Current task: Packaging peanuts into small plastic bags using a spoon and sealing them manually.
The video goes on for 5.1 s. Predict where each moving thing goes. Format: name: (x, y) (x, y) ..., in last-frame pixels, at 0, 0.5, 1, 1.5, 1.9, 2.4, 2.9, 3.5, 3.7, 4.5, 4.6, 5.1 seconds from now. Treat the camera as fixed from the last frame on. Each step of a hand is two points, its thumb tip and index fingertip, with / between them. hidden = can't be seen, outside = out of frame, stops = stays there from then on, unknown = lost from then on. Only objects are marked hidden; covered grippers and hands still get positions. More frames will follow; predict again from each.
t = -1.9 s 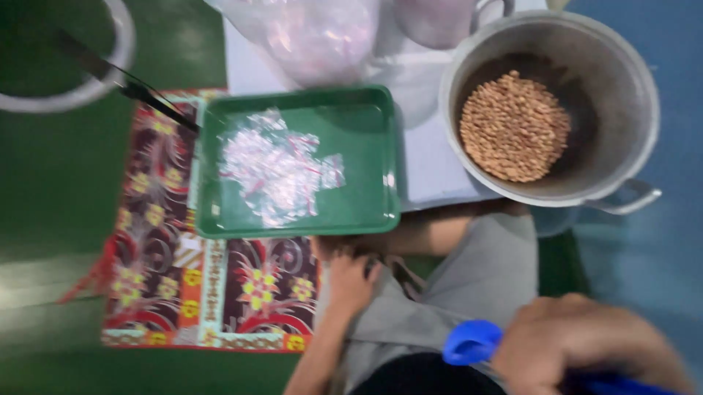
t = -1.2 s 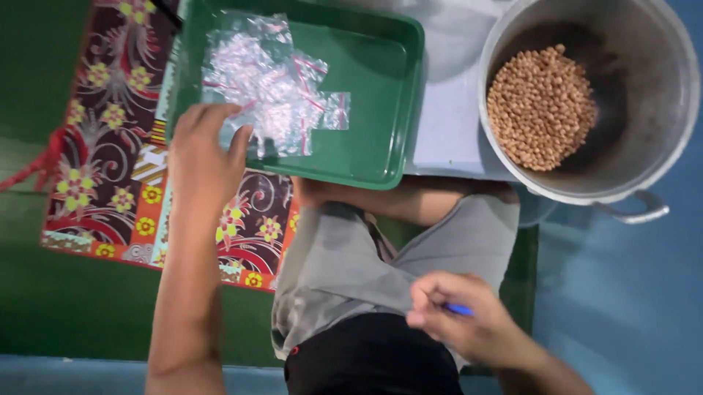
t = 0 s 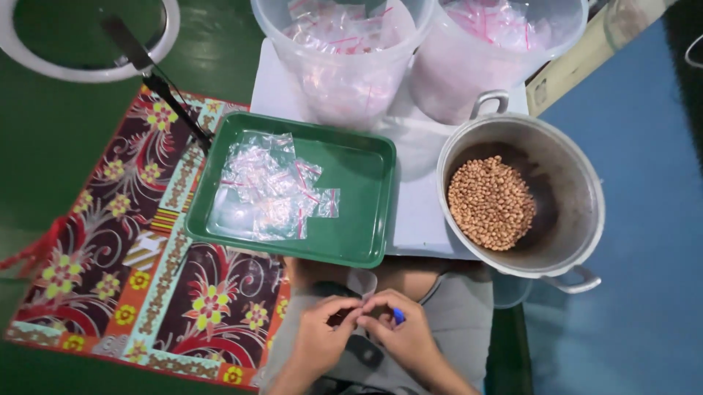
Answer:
blue plastic spoon: (399, 316) (409, 336) (451, 344) (603, 257) (500, 199) (505, 208) (512, 210) (413, 233) (374, 244) (407, 319) (405, 312) (399, 317)
small clear zip bag: (362, 287) (366, 297) (386, 347) (371, 290) (374, 303) (373, 305) (371, 305) (325, 216) (328, 215) (367, 313) stops
left hand: (358, 316)/(362, 307) (367, 321)/(366, 322) (356, 360)/(378, 342) (354, 306)/(356, 297) (358, 318)/(362, 307) (359, 318)/(362, 308) (357, 317)/(360, 307) (327, 222)/(314, 219) (329, 220)/(314, 215) (350, 304)/(350, 294) (348, 310)/(349, 297) (361, 316)/(364, 306)
right hand: (364, 323)/(365, 315) (382, 318)/(380, 317) (401, 352)/(404, 347) outside/(656, 283) (507, 220)/(510, 207) (522, 225)/(520, 214) (536, 231)/(532, 219) (458, 266)/(450, 243) (396, 284)/(398, 267) (421, 305)/(421, 293) (408, 308)/(405, 297) (376, 317)/(374, 311)

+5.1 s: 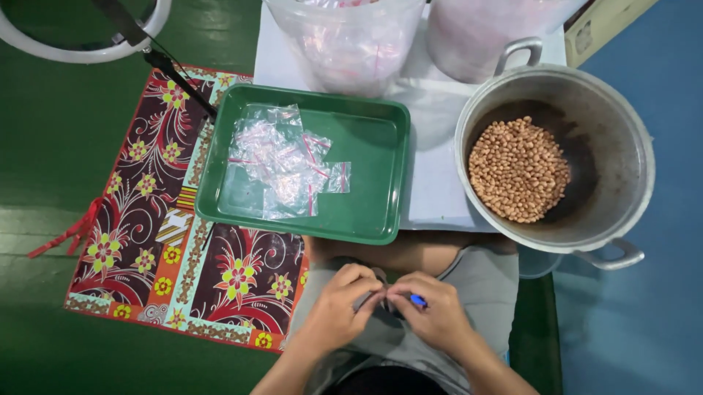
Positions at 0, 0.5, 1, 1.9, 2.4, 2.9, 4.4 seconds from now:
blue plastic spoon: (418, 301) (507, 296) (427, 168) hidden hidden (496, 337) (436, 329)
small clear zip bag: (386, 298) (541, 231) hidden hidden hidden hidden hidden
left hand: (378, 299)/(382, 290) (378, 288)/(377, 269) (367, 290)/(366, 286) (339, 237)/(335, 225) (331, 240)/(338, 237) (231, 277)/(243, 283) (391, 337)/(386, 312)
right hand: (394, 300)/(393, 294) (583, 260)/(590, 272) (395, 167)/(412, 98) (357, 232)/(365, 240) (375, 279)/(382, 290) (477, 344)/(478, 368) (403, 307)/(404, 307)

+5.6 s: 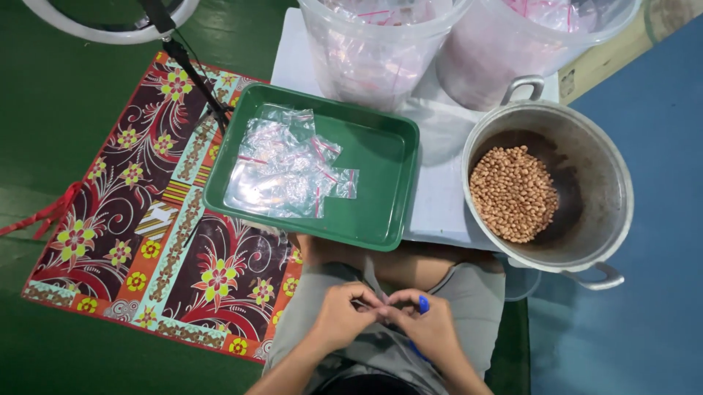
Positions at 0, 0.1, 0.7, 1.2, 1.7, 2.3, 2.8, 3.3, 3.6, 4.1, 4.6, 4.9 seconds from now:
blue plastic spoon: (422, 320) (424, 326) (453, 330) (560, 315) (541, 213) (546, 224) (558, 220) (562, 222) (502, 220) (399, 221) (469, 293) (418, 293)
small clear zip bag: (373, 287) (375, 289) (398, 318) (380, 279) (376, 272) (379, 274) (379, 274) (378, 270) (351, 214) (356, 191) (355, 226) (379, 293)
left hand: (380, 314)/(378, 311) (383, 315)/(380, 312) (374, 336)/(393, 316) (367, 291)/(370, 282) (359, 288)/(362, 278) (362, 288)/(365, 278) (362, 288)/(365, 278) (361, 282)/(363, 274) (353, 217)/(349, 213) (361, 198)/(343, 188) (364, 242)/(356, 239) (378, 301)/(377, 292)
right hand: (385, 313)/(388, 307) (391, 312)/(390, 308) (412, 325)/(418, 325) (673, 349)/(606, 316) (549, 239)/(551, 225) (562, 250)/(560, 237) (574, 252)/(576, 237) (583, 251)/(581, 237) (551, 252)/(536, 233) (413, 260)/(414, 241) (470, 293)/(455, 273) (388, 299)/(384, 287)

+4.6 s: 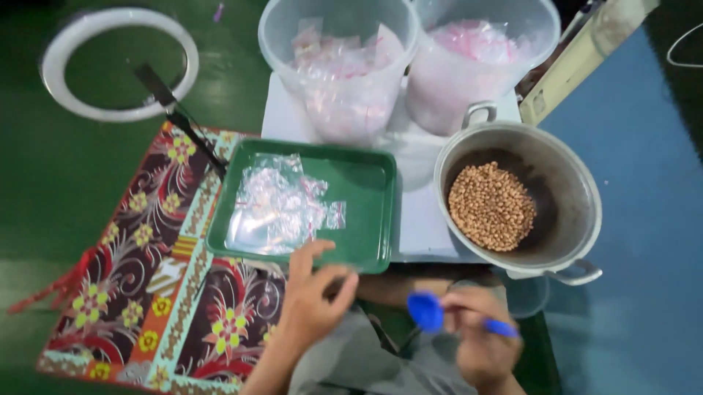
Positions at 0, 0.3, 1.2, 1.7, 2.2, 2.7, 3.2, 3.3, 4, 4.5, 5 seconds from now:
blue plastic spoon: (456, 318) (416, 328) (433, 331) (634, 273) (446, 322) (460, 381) (445, 370) (447, 354) (416, 337) (421, 331) (419, 318)
small clear zip bag: (343, 267) (377, 332) (397, 335) hidden hidden hidden hidden hidden hidden hidden hidden
small clear zip bag: hidden hidden hidden hidden hidden (250, 188) (250, 208) (242, 230) (385, 294) (388, 320) (386, 321)
left hand: (353, 281)/(345, 279) (376, 340)/(373, 331) (387, 336)/(392, 332) (388, 349)/(390, 335) (351, 356)/(353, 343) (253, 210)/(254, 197) (247, 217)/(250, 215) (243, 230)/(243, 225) (384, 326)/(386, 306) (385, 321)/(387, 311) (379, 325)/(379, 324)
right hand: (456, 318)/(441, 301) (388, 337)/(382, 326) (407, 337)/(406, 332) outside (379, 332)/(378, 303) (394, 378)/(402, 360) (382, 368)/(388, 346) (387, 351)/(390, 334) (390, 319)/(393, 311) (390, 319)/(392, 313) (394, 322)/(395, 323)

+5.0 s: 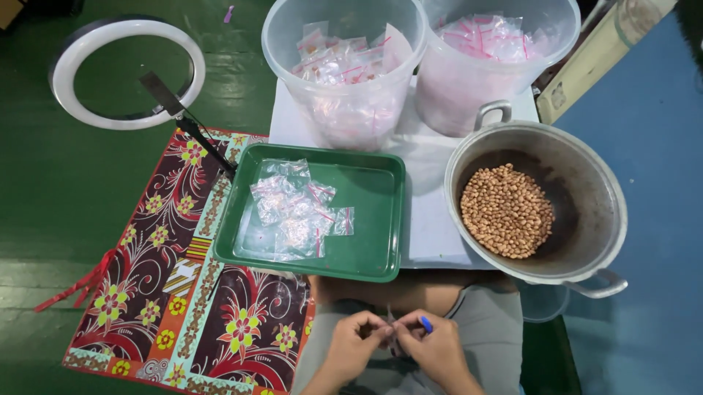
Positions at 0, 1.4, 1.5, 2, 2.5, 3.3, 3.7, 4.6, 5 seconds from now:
blue plastic spoon: (426, 326) (519, 243) (519, 245) (518, 249) (527, 248) (375, 274) (466, 338) (428, 355) (446, 336)
small clear zip bag: (392, 329) (370, 309) (369, 311) (374, 310) (365, 291) (344, 246) (343, 260) (390, 353) (324, 303)
left hand: (385, 333)/(385, 332) (351, 328)/(352, 317) (351, 330)/(352, 318) (357, 328)/(359, 317) (347, 307)/(347, 299) (344, 252)/(327, 242) (340, 269)/(337, 261) (382, 350)/(383, 343) (324, 308)/(325, 303)
right hand: (400, 331)/(401, 331) (530, 267)/(530, 253) (530, 266)/(531, 253) (536, 270)/(534, 255) (555, 275)/(551, 261) (393, 318)/(393, 301) (502, 379)/(475, 349) (399, 350)/(397, 340) (408, 347)/(411, 320)

